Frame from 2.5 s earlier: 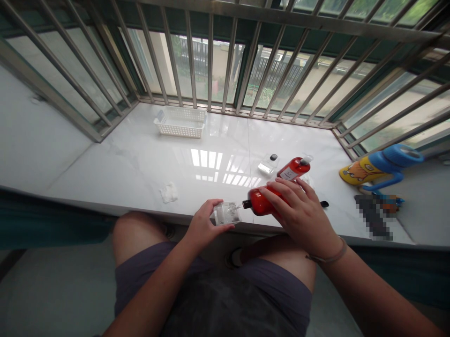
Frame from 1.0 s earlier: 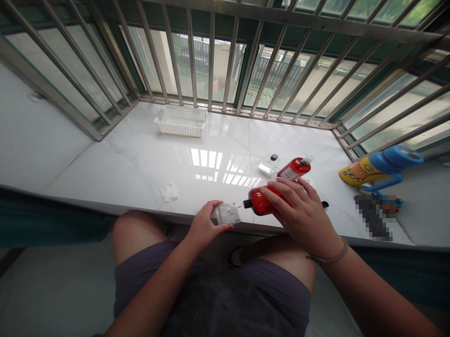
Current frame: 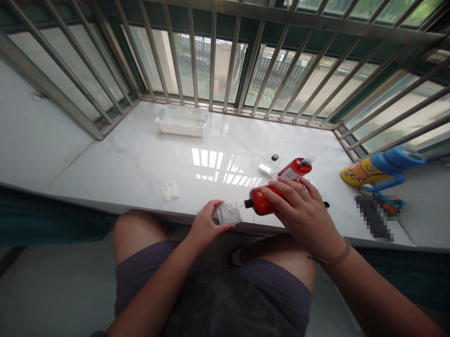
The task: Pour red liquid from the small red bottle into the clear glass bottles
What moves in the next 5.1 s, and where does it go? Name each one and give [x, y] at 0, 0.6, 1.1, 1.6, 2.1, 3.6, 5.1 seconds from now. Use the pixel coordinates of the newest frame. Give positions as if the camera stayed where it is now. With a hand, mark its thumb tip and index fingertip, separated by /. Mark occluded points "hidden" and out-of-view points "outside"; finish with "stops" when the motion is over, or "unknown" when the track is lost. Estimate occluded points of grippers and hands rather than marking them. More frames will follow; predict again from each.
red bottle with white label: [266, 200] [266, 200] [266, 200] [266, 200] [265, 200] [264, 200] [285, 214]
square clear glass bottle: [228, 214] [228, 214] [228, 214] [229, 214] [229, 214] [229, 214] [193, 191]
left hand: [233, 227]/[223, 204] [233, 227]/[223, 204] [233, 227]/[223, 204] [233, 227]/[223, 204] [233, 227]/[224, 203] [233, 227]/[224, 204] [198, 204]/[183, 184]
right hand: [277, 203]/[261, 190] [276, 203]/[261, 190] [276, 202]/[261, 189] [275, 202]/[259, 190] [275, 202]/[258, 190] [274, 202]/[257, 191] [276, 219]/[292, 204]

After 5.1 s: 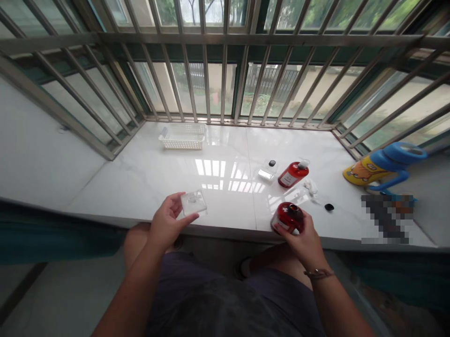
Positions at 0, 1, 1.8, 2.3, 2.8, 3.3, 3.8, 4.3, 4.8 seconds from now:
red bottle with white label: [288, 219] [274, 208] [276, 208] [276, 208] [277, 207] [278, 205] [281, 206] stops
square clear glass bottle: [193, 202] [207, 187] [221, 202] stops
black bottle cap: [329, 207] [329, 207] [329, 207] [311, 209] [301, 203] [290, 200] stops
left hand: [198, 214]/[184, 196] [211, 199]/[197, 180] [224, 211]/[214, 195] [223, 209]/[208, 186] [288, 228]/[281, 192] [292, 217]/[289, 196] [293, 217]/[291, 197] [295, 218]/[289, 196] [291, 217]/[289, 197]
right hand: [277, 225]/[293, 208] [271, 220]/[287, 200] [324, 208]/[332, 206] [309, 214]/[313, 208] [303, 210]/[297, 201] [292, 205]/[283, 195] [291, 204]/[286, 195] [302, 207]/[309, 198] [291, 210]/[302, 195]

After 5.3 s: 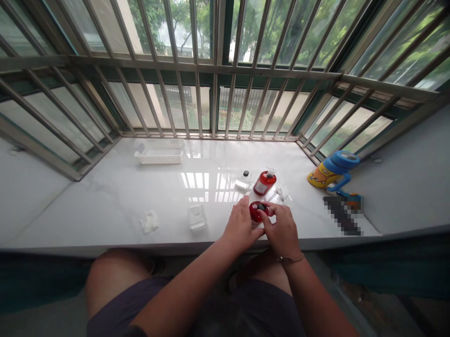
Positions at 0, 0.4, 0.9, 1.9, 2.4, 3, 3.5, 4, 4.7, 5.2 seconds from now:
black bottle cap: [262, 208] [269, 196] stops
white spray pump with tube: [281, 197] [281, 197] [284, 197] [304, 195] [226, 225] [198, 209] [195, 211] stops
crumpled white tissue: [149, 223] [149, 223] [149, 223] [149, 223] [149, 223] [149, 226] [149, 226] [204, 253] [222, 209] [210, 249]
left hand: [263, 228]/[252, 197] [215, 244]/[217, 232] [184, 252]/[189, 249] [165, 230]/[161, 223] [199, 229]/[189, 208] [153, 234]/[152, 226] [149, 229]/[151, 229] [198, 246]/[205, 246] [193, 254]/[196, 256] [197, 260]/[197, 254]
right hand: [262, 210]/[267, 216] [284, 193]/[286, 190] [282, 196]/[291, 196] [300, 199]/[318, 198] [231, 231]/[237, 217] [207, 214]/[200, 195] [209, 217]/[209, 204] [212, 253]/[212, 241] [225, 214]/[222, 212] [220, 257]/[212, 254]

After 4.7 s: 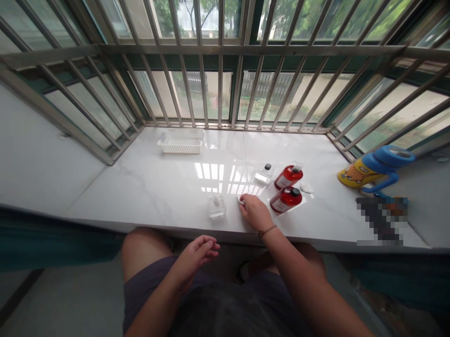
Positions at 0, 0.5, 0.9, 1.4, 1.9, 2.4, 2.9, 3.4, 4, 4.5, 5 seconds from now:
square clear glass bottle: [216, 207] [216, 207] [216, 207] [216, 207] [221, 206] [226, 210] stops
white spray pump with tube: [216, 200] [216, 200] [216, 200] [216, 200] [216, 200] [229, 205] stops
crumpled white tissue: [241, 200] [230, 238] [218, 246] [191, 226] [169, 210] stops
left hand: [214, 240]/[215, 243] [218, 246]/[216, 240] [220, 244]/[215, 246] [194, 215]/[187, 205] [230, 212]/[221, 198] [232, 216]/[227, 201] [235, 216]/[227, 201] [236, 216]/[227, 202] [235, 216]/[221, 204] [234, 215]/[222, 203] [233, 218]/[217, 192]
right hand: [244, 205]/[241, 203] [238, 246]/[231, 243] [228, 248]/[226, 240] [234, 238]/[232, 235] [230, 215]/[231, 210] [227, 209]/[235, 203] [227, 213]/[239, 205] [233, 217]/[241, 203] [231, 219]/[238, 204] stops

